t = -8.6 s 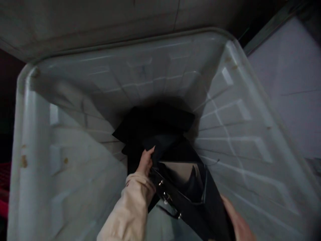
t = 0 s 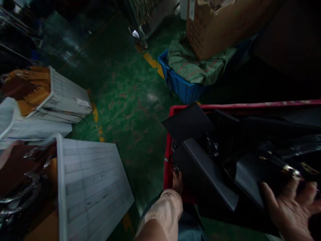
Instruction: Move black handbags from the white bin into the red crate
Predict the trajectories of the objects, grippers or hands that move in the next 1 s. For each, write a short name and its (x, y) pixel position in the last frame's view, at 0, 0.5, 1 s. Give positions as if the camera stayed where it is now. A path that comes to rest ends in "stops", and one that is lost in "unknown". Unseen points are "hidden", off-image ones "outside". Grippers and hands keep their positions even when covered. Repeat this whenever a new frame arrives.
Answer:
red plastic crate: (243, 157) (243, 157) (236, 145)

